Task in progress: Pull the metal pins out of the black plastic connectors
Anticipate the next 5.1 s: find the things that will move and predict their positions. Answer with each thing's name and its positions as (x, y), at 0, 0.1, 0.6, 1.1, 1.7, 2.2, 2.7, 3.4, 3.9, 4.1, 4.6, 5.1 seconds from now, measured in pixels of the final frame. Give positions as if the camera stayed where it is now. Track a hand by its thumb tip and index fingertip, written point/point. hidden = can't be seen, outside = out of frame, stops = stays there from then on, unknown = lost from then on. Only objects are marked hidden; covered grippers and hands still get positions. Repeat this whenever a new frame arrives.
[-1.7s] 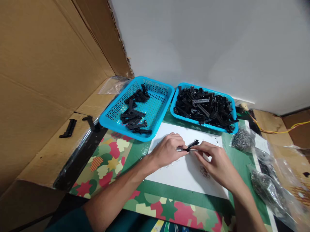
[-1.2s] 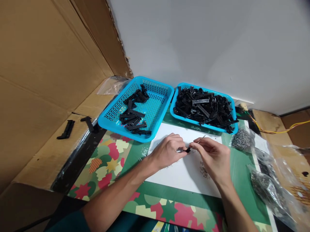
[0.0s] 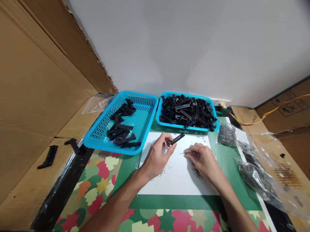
black plastic connector: (176, 139) (176, 138) (180, 142) (180, 144) (182, 147) (182, 149) stops
thin metal pick tool: (187, 152) (186, 152) (185, 151) (185, 149) (194, 143) (191, 141) (189, 143) (191, 140) (191, 142) (190, 143) (190, 144) (191, 141)
left hand: (174, 144)/(172, 143) (174, 143)/(174, 143) (179, 147)/(180, 157) (181, 148)/(179, 158) (178, 154)/(183, 144) (180, 157)/(185, 149) stops
right hand: (186, 154)/(184, 154) (186, 154)/(184, 155) (185, 151)/(183, 154) (184, 150)/(182, 153) (192, 143)/(193, 148) (188, 141)/(189, 146) (187, 143)/(190, 148) (188, 140)/(186, 143) (188, 143)/(187, 146) (188, 143)/(187, 147) (187, 143)/(189, 149) (188, 141)/(186, 143)

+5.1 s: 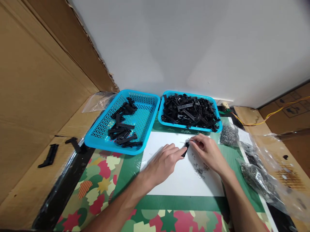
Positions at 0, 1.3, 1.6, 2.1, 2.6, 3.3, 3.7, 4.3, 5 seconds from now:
black plastic connector: hidden hidden hidden hidden hidden hidden hidden (126, 121) (177, 146)
thin metal pick tool: (193, 140) (193, 141) (193, 141) (199, 139) (196, 140) hidden hidden (201, 149) (197, 139)
left hand: (182, 157)/(188, 150) (182, 157)/(188, 150) (181, 157)/(188, 148) (177, 155)/(189, 149) (176, 155)/(189, 149) (177, 146)/(184, 140) (139, 126)/(142, 126) (129, 123)/(130, 120) (182, 147)/(175, 145)
right hand: (191, 141)/(188, 143) (192, 141)/(190, 145) (190, 142)/(188, 144) (199, 137)/(197, 140) (194, 138)/(194, 141) (193, 145)/(188, 141) (217, 108)/(215, 112) (199, 149)/(196, 152) (193, 141)/(193, 142)

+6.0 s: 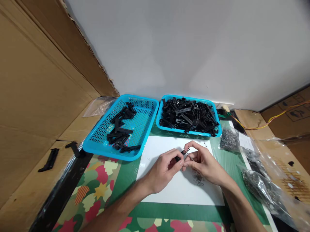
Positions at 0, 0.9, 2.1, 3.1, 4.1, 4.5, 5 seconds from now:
black plastic connector: (180, 156) (174, 146) (180, 156) (180, 156) (178, 153) (164, 143) (166, 144)
thin metal pick tool: (189, 155) (188, 152) (191, 150) hidden (191, 150) (173, 169) (170, 172)
left hand: (185, 160)/(184, 167) (179, 151)/(177, 157) (185, 162)/(185, 152) (184, 163)/(184, 154) (177, 149)/(180, 142) (170, 144)/(171, 148) (172, 147)/(173, 149)
right hand: (182, 162)/(185, 153) (179, 153)/(179, 158) (187, 151)/(188, 155) (195, 145)/(191, 145) (196, 148)/(190, 148) (173, 172)/(171, 174) (175, 171)/(172, 176)

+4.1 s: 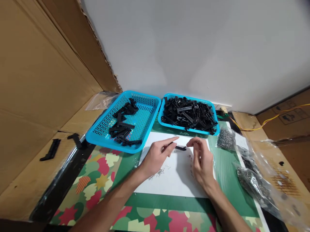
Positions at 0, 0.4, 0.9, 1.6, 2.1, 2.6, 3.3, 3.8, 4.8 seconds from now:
black plastic connector: (177, 148) (164, 138) (167, 139) (175, 144) (176, 140) (177, 142) (179, 143) (178, 143) (181, 147)
thin metal pick tool: (190, 146) (172, 163) (169, 166) (179, 147) (186, 152) (184, 160) (189, 161) (188, 164) (189, 156)
left hand: (177, 144)/(179, 139) (171, 139)/(171, 143) (172, 142)/(173, 144) (177, 147)/(174, 154) (174, 145)/(178, 142) (180, 151)/(179, 134) (181, 154)/(180, 137) (181, 154)/(178, 137) (180, 150)/(176, 148)
right hand: (195, 144)/(189, 143) (172, 166)/(170, 168) (174, 166)/(171, 170) (179, 150)/(178, 152) (182, 148)/(181, 152) (182, 151)/(179, 154) (183, 152)/(179, 153) (182, 153)/(177, 153) (184, 151)/(181, 152)

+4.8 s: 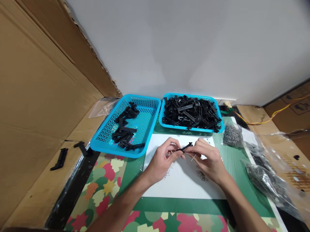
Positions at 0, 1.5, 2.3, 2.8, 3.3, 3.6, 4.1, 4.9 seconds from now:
black plastic connector: (184, 148) (179, 153) (167, 104) hidden hidden hidden hidden hidden
black plastic connector: hidden hidden hidden (131, 114) (156, 103) (156, 103) (153, 103) (187, 148)
thin metal pick tool: (194, 157) hidden hidden (209, 157) (207, 156) (207, 156) (208, 158) (204, 153)
left hand: (183, 151)/(179, 149) (180, 154)/(180, 157) (174, 100)/(172, 104) (133, 119)/(135, 115) (125, 93)/(128, 98) (144, 106)/(143, 107) (153, 106)/(154, 101) (184, 150)/(185, 150)
right hand: (188, 152)/(184, 154) (180, 150)/(179, 154) (209, 144)/(200, 141) (212, 158)/(210, 161) (208, 158)/(205, 159) (208, 159)/(207, 163) (207, 160)/(207, 165) (204, 154)/(207, 159)

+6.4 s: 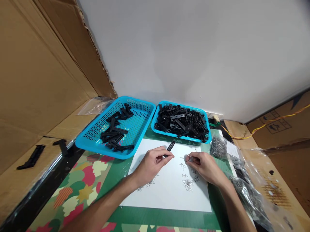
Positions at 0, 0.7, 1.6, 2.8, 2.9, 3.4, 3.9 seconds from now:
black plastic connector: (169, 149) (168, 151) (172, 152) (174, 163) stops
thin metal pick tool: (189, 157) (188, 156) (181, 161) (186, 157) stops
left hand: (173, 157)/(175, 159) (173, 158)/(174, 160) (175, 160)/(175, 167) (178, 168)/(179, 165) (178, 166)/(180, 162) (178, 167)/(181, 160) (178, 169)/(181, 160)
right hand: (187, 161)/(188, 165) (186, 161)/(186, 163) (176, 162)/(176, 165) (182, 158)/(182, 164) (182, 158)/(182, 163) (183, 156)/(185, 161) (182, 157)/(186, 165)

